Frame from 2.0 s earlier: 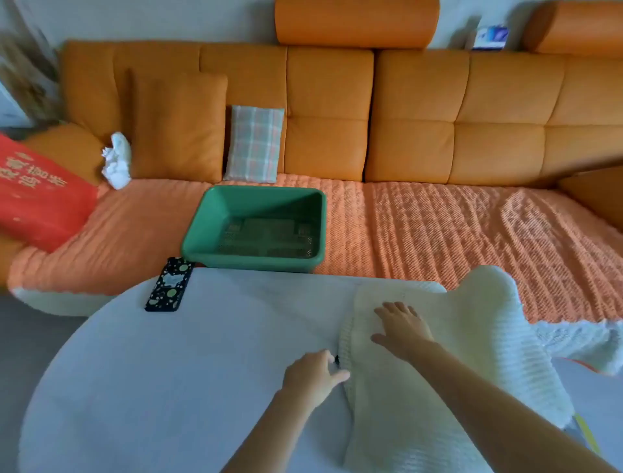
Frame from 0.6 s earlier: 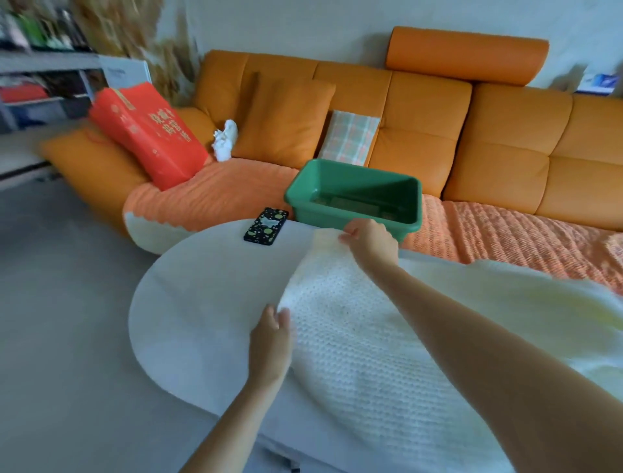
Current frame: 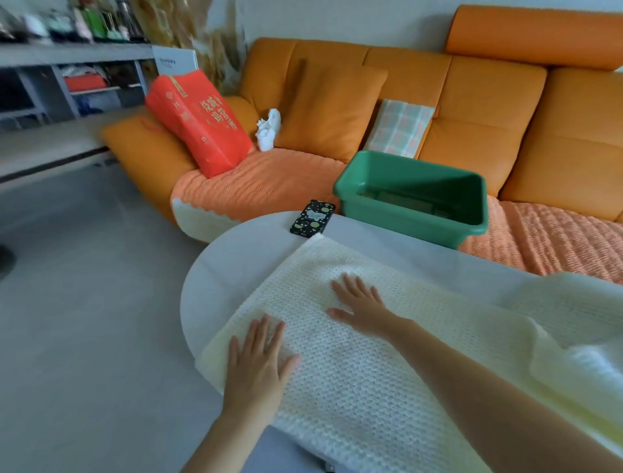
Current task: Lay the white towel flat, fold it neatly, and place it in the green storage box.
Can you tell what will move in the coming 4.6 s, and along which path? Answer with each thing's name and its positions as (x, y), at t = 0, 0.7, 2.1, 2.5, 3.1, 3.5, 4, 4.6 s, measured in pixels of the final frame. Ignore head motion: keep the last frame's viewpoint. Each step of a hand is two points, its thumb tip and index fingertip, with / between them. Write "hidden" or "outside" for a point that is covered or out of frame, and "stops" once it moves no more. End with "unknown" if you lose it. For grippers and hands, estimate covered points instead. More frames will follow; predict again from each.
white waffle-knit towel: (428, 366) (362, 346) (425, 338) (432, 348) (458, 366) (448, 380) (432, 361) (447, 370)
left hand: (295, 357)/(282, 312) (196, 333)/(173, 353) (312, 345)/(313, 341) (309, 376)/(322, 378) (317, 385)/(317, 377) (389, 416)/(398, 399) outside/(512, 469) outside
right hand: (327, 307)/(333, 277) (338, 268)/(348, 253) (435, 375)/(432, 378) (421, 394)/(417, 391) (437, 404)/(432, 404) (493, 403)/(488, 388) (622, 311)/(620, 307) outside

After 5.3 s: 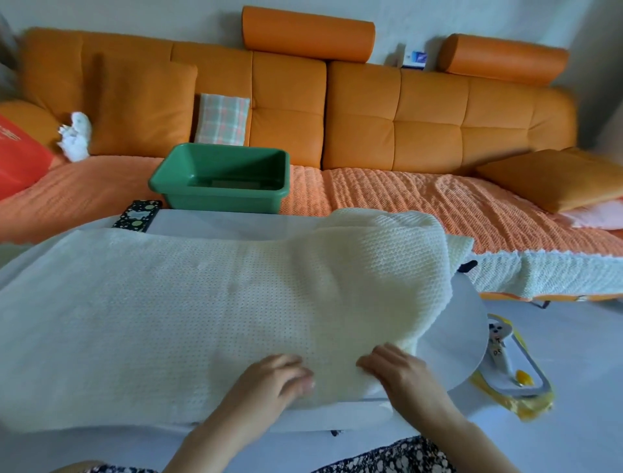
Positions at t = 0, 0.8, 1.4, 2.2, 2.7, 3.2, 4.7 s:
white waffle-knit towel: (243, 312) (261, 320) (265, 307) (270, 307) (271, 312) (275, 311) (287, 320)
left hand: (316, 382)/(320, 363) (335, 338)/(324, 315) (360, 272)/(340, 247) (286, 270)/(281, 269) (274, 274)/(276, 289) (268, 264)/(274, 273) (351, 303)/(348, 302)
right hand: (369, 369)/(361, 366) (406, 230)/(404, 224) (393, 282)/(401, 270) (436, 264)/(432, 262) (356, 291)/(357, 269) (464, 241)/(455, 231) (374, 384)/(372, 369)

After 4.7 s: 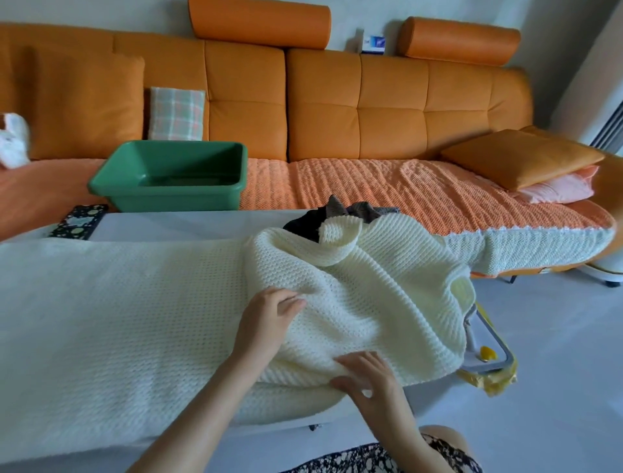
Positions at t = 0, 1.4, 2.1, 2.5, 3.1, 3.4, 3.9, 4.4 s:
white waffle-knit towel: (234, 322) (228, 319) (242, 294) (251, 295) (237, 299) (220, 309) (218, 322) (120, 338)
left hand: (303, 298)/(302, 296) (267, 284)/(254, 267) (287, 246)/(293, 232) (325, 291)/(326, 264) (280, 235)/(294, 236) (291, 267)/(289, 261) (241, 234)/(244, 238) (164, 309)/(166, 295)
right hand: (327, 380)/(327, 364) (280, 267)/(292, 244) (295, 229)/(307, 201) (399, 244)/(432, 221) (318, 247)/(320, 241) (311, 295)/(303, 283) (396, 286)/(397, 275) (247, 233)/(240, 219)

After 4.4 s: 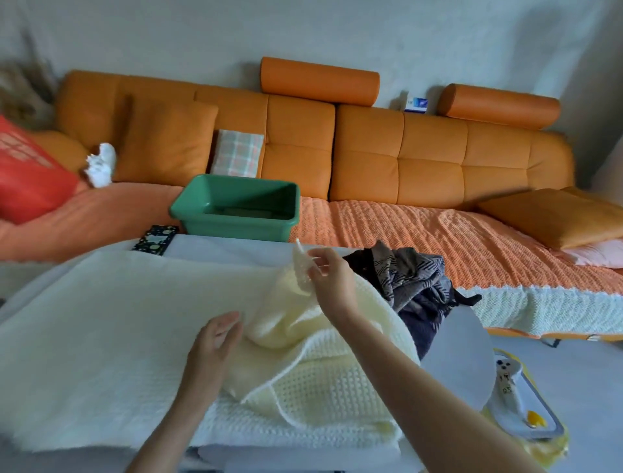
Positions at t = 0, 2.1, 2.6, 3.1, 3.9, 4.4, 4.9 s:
white waffle-knit towel: (204, 346) (193, 324) (146, 348) (95, 337) (145, 329) (158, 320) (197, 323)
left hand: (242, 326)/(242, 313) (32, 361)/(31, 360) unknown
right hand: (315, 267)/(310, 253) (181, 279)/(194, 268) (118, 239)/(131, 237) (107, 235)/(118, 228) (156, 257)/(162, 255) (175, 255)/(183, 249) (225, 258)/(230, 249)

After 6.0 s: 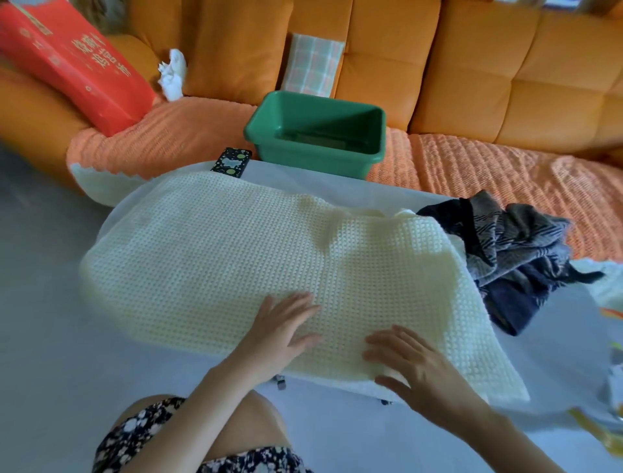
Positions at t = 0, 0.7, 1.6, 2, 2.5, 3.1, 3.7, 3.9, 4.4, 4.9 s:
white waffle-knit towel: (297, 278) (290, 283) (276, 282) (277, 282) (284, 282) (286, 277) (285, 278) (287, 278) (302, 278) (330, 287)
left hand: (321, 336)/(322, 298) (334, 279)/(324, 257) (328, 276)/(316, 261) (329, 277)/(318, 264) (329, 281)/(318, 264) (321, 272)/(318, 267) (408, 292)/(394, 259) (424, 312)/(400, 276) (455, 295)/(445, 283) (475, 337)/(470, 306)
right hand: (372, 378)/(366, 358) (391, 256)/(387, 245) (338, 240)/(343, 249) (351, 219)/(352, 213) (366, 192)/(377, 182) (422, 246)/(421, 237) (434, 255)/(438, 242) (423, 271)/(444, 261) (525, 211)/(518, 225) (523, 337)/(534, 318)

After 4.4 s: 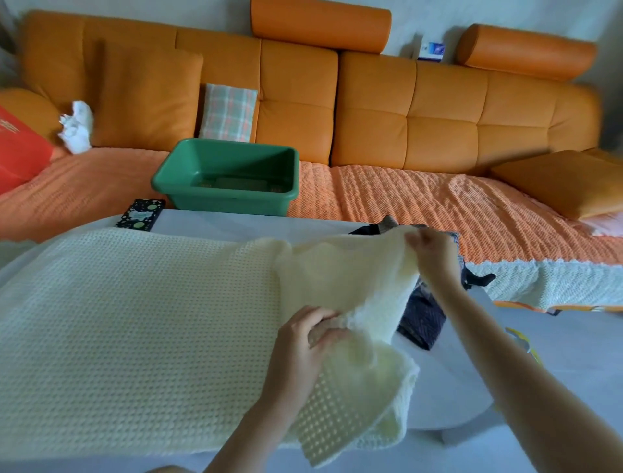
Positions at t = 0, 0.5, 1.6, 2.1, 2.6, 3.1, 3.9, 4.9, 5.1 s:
white waffle-knit towel: (204, 336) (240, 339) (258, 345) (262, 336) (261, 342) (261, 342) (274, 324) (292, 328) (293, 332)
left hand: (350, 328)/(343, 316) (383, 363)/(378, 331) (378, 371)/(376, 332) (368, 395)/(348, 366) (361, 437)/(376, 402) (348, 343)/(347, 315) (335, 338)/(323, 320) stops
right hand: (411, 233)/(408, 247) (428, 352)/(436, 330) (415, 349)/(424, 343) (434, 368)/(445, 337) (434, 442)/(426, 418) (440, 403)/(435, 398) (430, 234)/(431, 232) (443, 250)/(462, 258) (432, 303)/(444, 310)

